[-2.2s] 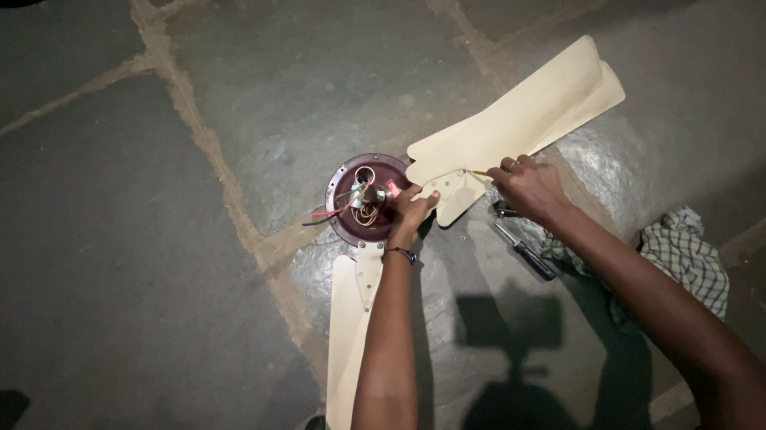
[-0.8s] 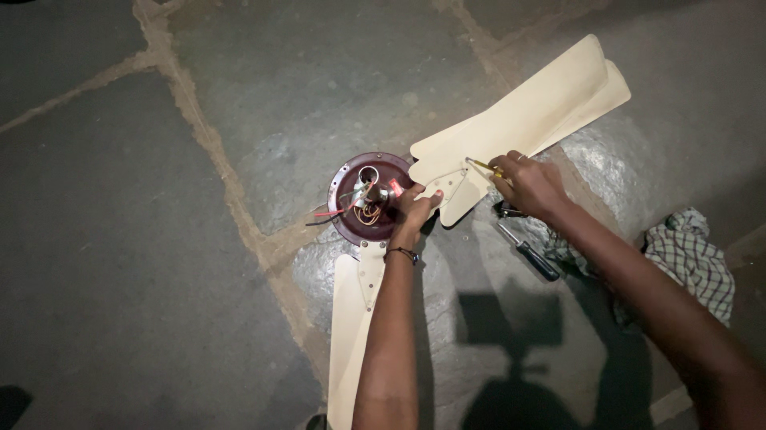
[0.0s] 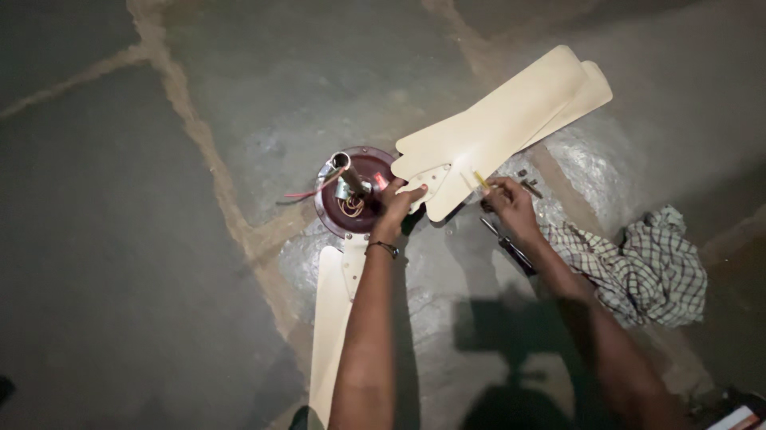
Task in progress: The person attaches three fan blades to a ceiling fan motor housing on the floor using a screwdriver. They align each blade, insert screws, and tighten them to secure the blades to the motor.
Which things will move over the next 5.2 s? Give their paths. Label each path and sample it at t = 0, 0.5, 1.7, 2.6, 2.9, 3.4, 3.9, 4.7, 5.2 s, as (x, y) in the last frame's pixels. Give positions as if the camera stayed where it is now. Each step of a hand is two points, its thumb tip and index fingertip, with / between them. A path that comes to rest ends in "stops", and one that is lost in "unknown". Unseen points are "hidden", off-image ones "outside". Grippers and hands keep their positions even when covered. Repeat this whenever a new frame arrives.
cream fan blade with bracket: (491, 129) (491, 118) (518, 175) (513, 181) (518, 185) (518, 188) (518, 189) (525, 182) (527, 181)
yellow screwdriver: (483, 184) (506, 197) (504, 189) (487, 192) (480, 194) (479, 192) (482, 186) (492, 182) (486, 178)
left hand: (424, 190)/(417, 177) (414, 175)/(399, 163) (414, 191)/(394, 161) (447, 203)/(440, 199) (448, 207)/(440, 201) (449, 209)/(442, 203) (452, 211)/(447, 204) (460, 203)/(456, 194) (464, 199)/(458, 189)
right hand: (485, 192)/(486, 186) (488, 207)/(495, 206) (483, 196)/(484, 191) (462, 200)/(460, 192) (464, 195)/(466, 190) (465, 197)/(464, 190) (467, 196)/(467, 193) (472, 187)/(471, 183) (469, 182)/(476, 159)

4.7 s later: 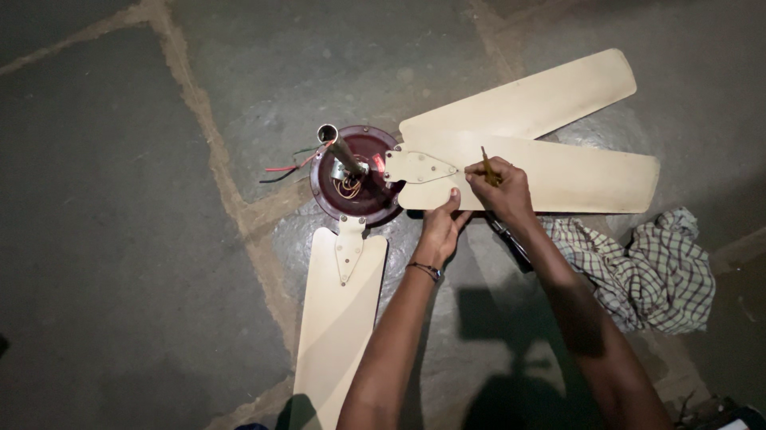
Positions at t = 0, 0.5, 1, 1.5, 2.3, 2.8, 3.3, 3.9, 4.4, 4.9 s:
cream fan blade with bracket: (527, 176) (529, 175) (528, 170) (530, 170) (515, 157) (507, 152) (482, 128) (475, 121) (477, 124) (503, 123)
yellow screwdriver: (491, 173) (483, 168) (476, 155) (490, 140) (509, 155) (563, 188) (589, 202) (568, 194) (570, 190) (512, 137)
left hand: (457, 192)/(454, 182) (462, 189)/(456, 177) (465, 187)/(459, 175) (477, 184)/(469, 169) (468, 162)/(466, 152) (457, 162)/(450, 151) (436, 153)/(425, 142) (430, 152)/(420, 141) (430, 154)/(421, 144) (457, 155)/(452, 144)
right hand: (469, 177)/(469, 172) (466, 171)/(475, 148) (470, 168)/(479, 132) (479, 161)/(496, 127) (483, 151)/(486, 143) (546, 177)/(547, 181) (572, 203)/(575, 203) (546, 193)/(550, 188) (546, 185)/(544, 184) (483, 145)/(489, 123)

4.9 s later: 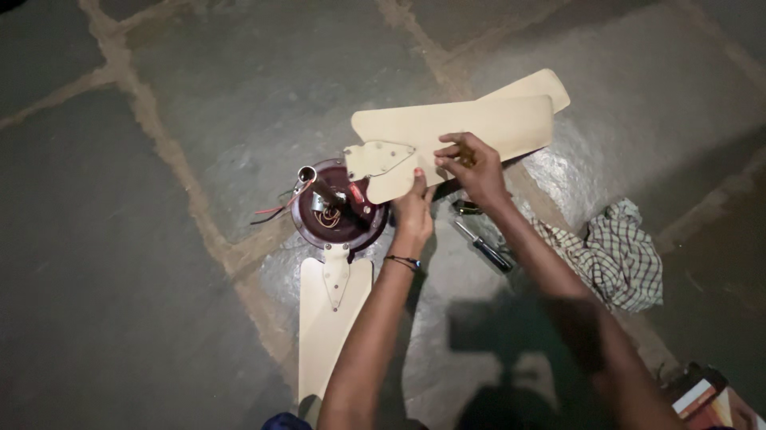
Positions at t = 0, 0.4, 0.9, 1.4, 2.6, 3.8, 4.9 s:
cream fan blade with bracket: (455, 140) (466, 139) (468, 138) (470, 136) (466, 147) (467, 147) (483, 150)
yellow screwdriver: (464, 150) (461, 152) (448, 139) (468, 140) (451, 160) (448, 158) (451, 143)
left hand: (419, 172)/(413, 163) (432, 173)/(421, 162) (435, 172)/(428, 162) (434, 169)/(427, 157) (424, 169)/(419, 160) (427, 170)/(423, 161) (432, 171)/(426, 160)
right hand: (440, 161)/(442, 141) (434, 153)/(440, 120) (436, 147)/(440, 123) (433, 150)/(452, 140) (445, 162)/(432, 148) (455, 158)/(439, 148) (438, 153)/(443, 141)

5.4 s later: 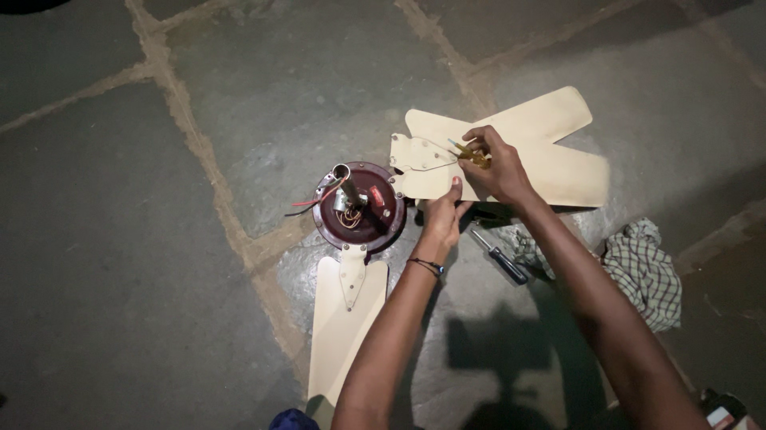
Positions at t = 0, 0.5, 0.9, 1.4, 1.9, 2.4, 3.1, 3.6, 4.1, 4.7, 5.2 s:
cream fan blade with bracket: (503, 167) (503, 164) (505, 161) (503, 160) (505, 158) (502, 157) (503, 153) (500, 149) (497, 142) stops
yellow screwdriver: (472, 154) (480, 147) (491, 156) (482, 160) (495, 152) (496, 151) (484, 150) (478, 145) (480, 146) (477, 153) (477, 152)
left hand: (459, 181)/(454, 170) (461, 180)/(456, 168) (463, 178)/(458, 167) (461, 176)/(459, 168) (462, 174)/(460, 164) (461, 173)/(459, 163) (465, 171)/(460, 159) (463, 167)/(460, 158) (450, 162)/(443, 149) stops
right hand: (460, 164)/(468, 139) (463, 161)/(471, 147) (464, 158)/(470, 157) (468, 162)/(468, 153) (470, 158)/(471, 152) (470, 157)/(472, 149) (472, 148)/(475, 144) (468, 143)/(472, 138) (481, 163)/(475, 139) (484, 162)/(470, 145) (486, 160)/(470, 144)

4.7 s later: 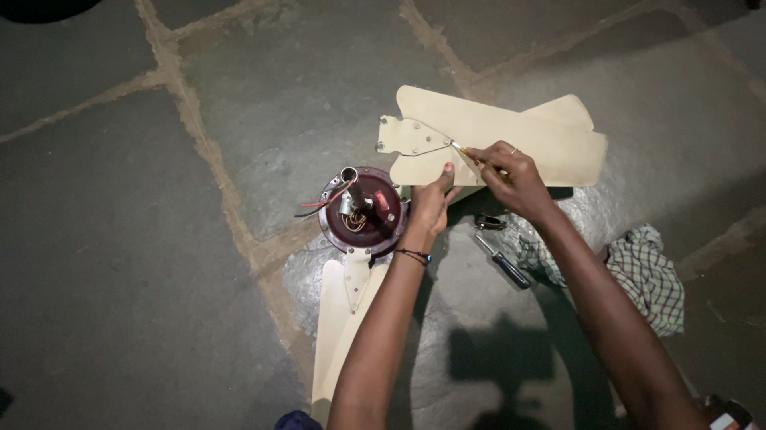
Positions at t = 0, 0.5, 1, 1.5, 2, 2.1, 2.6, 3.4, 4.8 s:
yellow screwdriver: (476, 158) (477, 157) (478, 153) (494, 153) (480, 147) (483, 147) (503, 165) (485, 146) (484, 144)
right hand: (484, 167)/(469, 150) (486, 165)/(470, 149) (491, 162)/(471, 147) (495, 168)/(476, 147) (503, 163)/(488, 142) (503, 159)/(481, 145) (497, 148)/(484, 152) (505, 168)/(485, 141) (506, 168)/(487, 138)

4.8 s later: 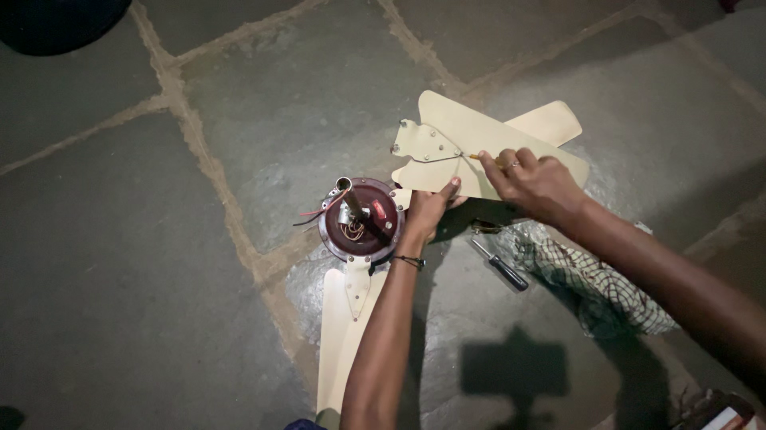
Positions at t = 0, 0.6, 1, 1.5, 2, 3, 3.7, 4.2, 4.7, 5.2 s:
cream fan blade with bracket: (491, 153) (490, 162) (494, 161) (485, 148) (482, 140) (484, 137) (478, 133) (479, 121) (452, 32) (443, 22)
yellow screwdriver: (483, 159) (492, 180) (495, 192) (484, 147) (489, 145) (491, 144) (495, 146) (504, 163) (485, 211) (455, 247)
left hand: (456, 179)/(455, 175) (455, 192)/(454, 189) (453, 190)/(451, 181) (437, 166)/(439, 161) (443, 162)/(445, 157) (446, 161)/(446, 154) (451, 162)/(451, 164) (451, 149)/(451, 154) (402, 80)/(390, 66) (415, 86)/(410, 77)
right hand: (506, 181)/(486, 153) (495, 172)/(480, 183) (492, 175)/(478, 170) (488, 160)/(481, 150) (496, 160)/(483, 141) (498, 158)/(482, 140) (501, 173)/(491, 140) (501, 148)/(482, 158) (477, 209)/(472, 212) (499, 118)/(456, 126)

